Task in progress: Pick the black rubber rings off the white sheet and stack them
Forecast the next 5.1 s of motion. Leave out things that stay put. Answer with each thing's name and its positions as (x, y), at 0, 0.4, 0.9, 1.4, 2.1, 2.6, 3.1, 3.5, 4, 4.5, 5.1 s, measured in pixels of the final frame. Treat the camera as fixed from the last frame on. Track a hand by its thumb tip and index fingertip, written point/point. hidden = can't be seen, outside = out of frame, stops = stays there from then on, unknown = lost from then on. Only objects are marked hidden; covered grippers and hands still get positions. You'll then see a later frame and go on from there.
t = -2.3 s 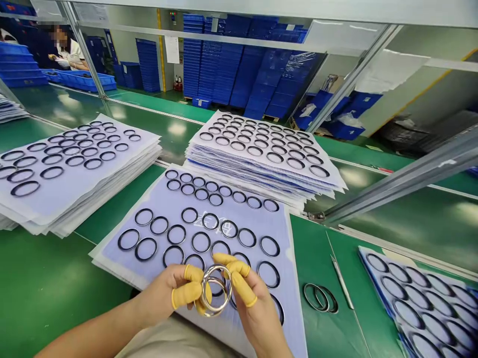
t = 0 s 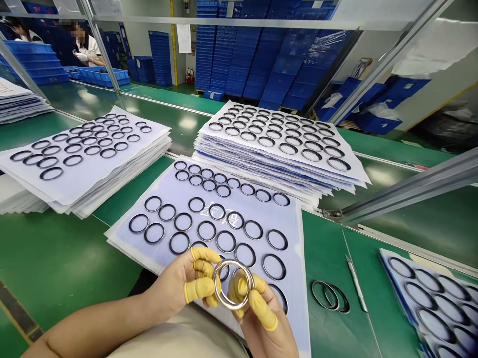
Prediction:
stack of shiny black rings: (234, 284) (238, 288) (243, 275) (247, 265) (262, 280) (262, 277) (261, 275) (268, 283) (270, 293) (281, 283) (285, 290)
shiny black ring: (196, 205) (196, 205) (196, 205) (223, 242) (249, 290) hidden hidden hidden hidden hidden hidden
shiny black ring: (217, 212) (217, 212) (217, 212) (217, 212) (217, 212) (217, 212) (241, 246) (253, 283) hidden hidden hidden
shiny black ring: (235, 220) (235, 220) (235, 220) (235, 220) (235, 220) (235, 220) (235, 220) (235, 220) (235, 220) (246, 223) (266, 284)
left hand: (214, 284)/(218, 264) (217, 286)/(220, 267) (189, 209)/(195, 210) (212, 231)/(211, 225) (230, 302)/(236, 275) (207, 217)/(215, 217) (227, 235)/(225, 234) (237, 266)/(236, 252) (235, 242)/(243, 237) (236, 221)/(239, 223) (269, 262)/(257, 250)

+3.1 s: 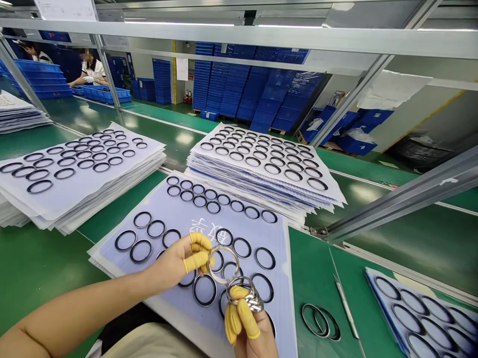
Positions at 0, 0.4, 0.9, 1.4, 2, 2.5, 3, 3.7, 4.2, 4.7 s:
stack of shiny black rings: (243, 295) (249, 304) (251, 315) (264, 304) (264, 311) (265, 316) (274, 316) (285, 317) (291, 326) (305, 332)
shiny black ring: (223, 265) (231, 303) hidden hidden hidden hidden hidden hidden hidden hidden
shiny black ring: (224, 237) (224, 237) (224, 237) (233, 241) (250, 306) hidden hidden hidden hidden hidden
shiny black ring: (242, 247) (242, 247) (242, 247) (242, 247) (242, 247) (242, 247) (250, 248) (272, 307) hidden hidden
left hand: (211, 253)/(209, 252) (217, 285)/(219, 270) (219, 260)/(228, 255) (223, 238)/(225, 241) (247, 280)/(239, 269) (239, 265)/(245, 258) (241, 248)/(244, 252) (274, 282)/(260, 271) (264, 265)/(271, 265) (265, 255)/(266, 258)
right hand: (240, 300)/(232, 297) (247, 312)/(239, 307) (264, 334)/(251, 320) (264, 311)/(257, 303) (268, 327)/(256, 320) (281, 339)/(268, 327) unknown

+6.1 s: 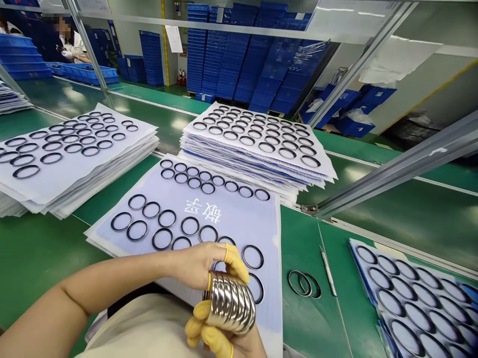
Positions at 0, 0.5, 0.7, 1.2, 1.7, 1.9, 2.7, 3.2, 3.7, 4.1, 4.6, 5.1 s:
stack of shiny black rings: (231, 302) (238, 297) (235, 295) (239, 297) (237, 303) (233, 304) (234, 299) (231, 292) (227, 291) (230, 292) (236, 296) (243, 300)
left hand: (235, 289)/(245, 288) (203, 261)/(212, 244) (203, 283)/(215, 291) (218, 309)/(211, 341) (217, 284)/(223, 323) (225, 287)/(219, 312) (231, 304)/(218, 301) (224, 288)/(215, 298) (223, 288)/(212, 293) (204, 288)/(204, 296) (214, 315)/(225, 338) (215, 318)/(228, 338)
right hand: (209, 334)/(204, 308) (214, 312)/(206, 297) (206, 304)/(199, 288) outside/(202, 274) outside/(223, 265) (216, 355)/(222, 262) (207, 317)/(224, 254) (238, 310)/(210, 279) (215, 343)/(199, 285) (210, 316)/(203, 294) (215, 348)/(193, 275) (224, 330)/(223, 273)

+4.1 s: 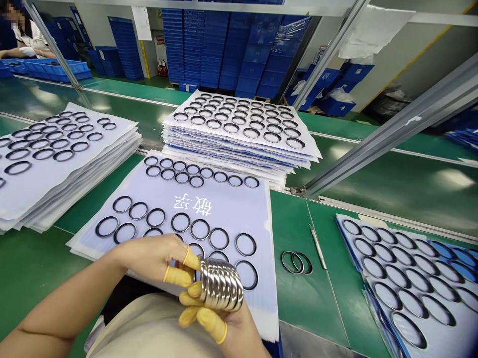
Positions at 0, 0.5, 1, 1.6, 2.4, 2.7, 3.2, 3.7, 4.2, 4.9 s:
stack of shiny black rings: (220, 285) (224, 291) (233, 292) (235, 286) (230, 282) (227, 285) (231, 290) (232, 295) (232, 291) (230, 286)
left hand: (194, 285)/(194, 294) (201, 315)/(216, 334) (204, 316)/(221, 332) (219, 309)/(211, 330) (219, 308)/(222, 317) (223, 314)/(221, 325) (212, 294)/(226, 325) (211, 282)/(231, 325) (218, 294)/(238, 324) (227, 316)/(231, 328)
right hand: (199, 313)/(193, 291) (199, 352)/(178, 275) (213, 327)/(211, 268) (215, 299)/(207, 267) (220, 291)/(205, 264) (251, 265)/(207, 266) (261, 276)/(209, 270) (268, 295)/(214, 260) (250, 272)/(216, 264) (262, 277)/(216, 260)

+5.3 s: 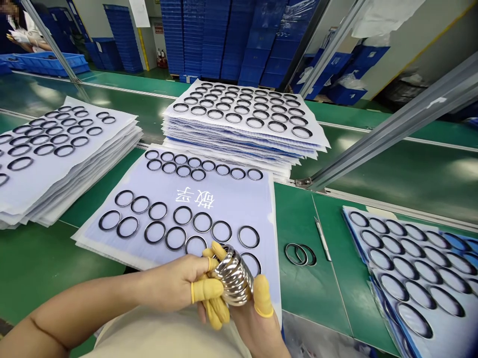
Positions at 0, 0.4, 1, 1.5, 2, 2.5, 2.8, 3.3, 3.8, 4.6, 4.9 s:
stack of shiny black rings: (232, 276) (233, 273) (235, 274) (234, 288) (222, 288) (216, 282) (224, 289) (220, 286) (230, 286) (228, 292) (228, 290)
left hand: (231, 283)/(228, 304) (231, 292)/(233, 316) (233, 296)/(241, 315) (230, 279)/(224, 301) (220, 283)/(211, 295) (211, 269)/(218, 282) (210, 281)/(202, 292) (195, 313)/(182, 314) (208, 311)/(198, 327) (228, 289)/(224, 295) (229, 291)/(213, 294)
right hand: (263, 269)/(217, 254) (260, 255)/(214, 250) (265, 260)/(216, 251) (240, 315)/(222, 248) (205, 318)/(234, 241) (206, 325)/(184, 313) (214, 327)/(195, 301) (219, 344)/(186, 275) (220, 332)/(202, 254) (214, 337)/(219, 248) (214, 320)/(228, 240)

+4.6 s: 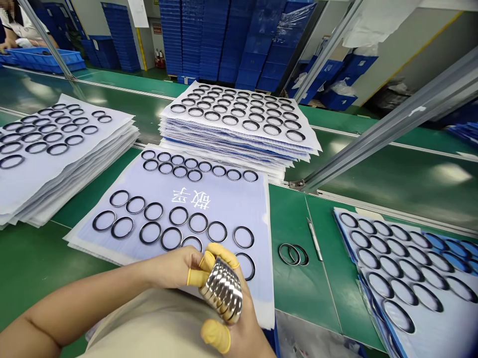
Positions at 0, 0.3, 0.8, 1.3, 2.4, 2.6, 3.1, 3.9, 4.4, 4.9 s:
stack of shiny black rings: (222, 290) (222, 289) (222, 268) (295, 264) (212, 249) (209, 241) (216, 183) (241, 188) (229, 203) (227, 197)
left hand: (222, 287)/(218, 294) (223, 290)/(208, 293) (217, 266)/(207, 279) (218, 253)/(222, 256) (193, 239)/(201, 248) (188, 233)/(200, 238) (164, 228)/(172, 217) (164, 235)/(170, 226) stops
right hand: (207, 335)/(214, 248) (208, 318)/(223, 240) (212, 287)/(203, 282) (280, 263)/(283, 251) (204, 254)/(201, 239) (199, 244)/(203, 225) (211, 185)/(213, 188) (244, 179)/(240, 185) (227, 210)/(223, 209) (228, 205)/(221, 205)

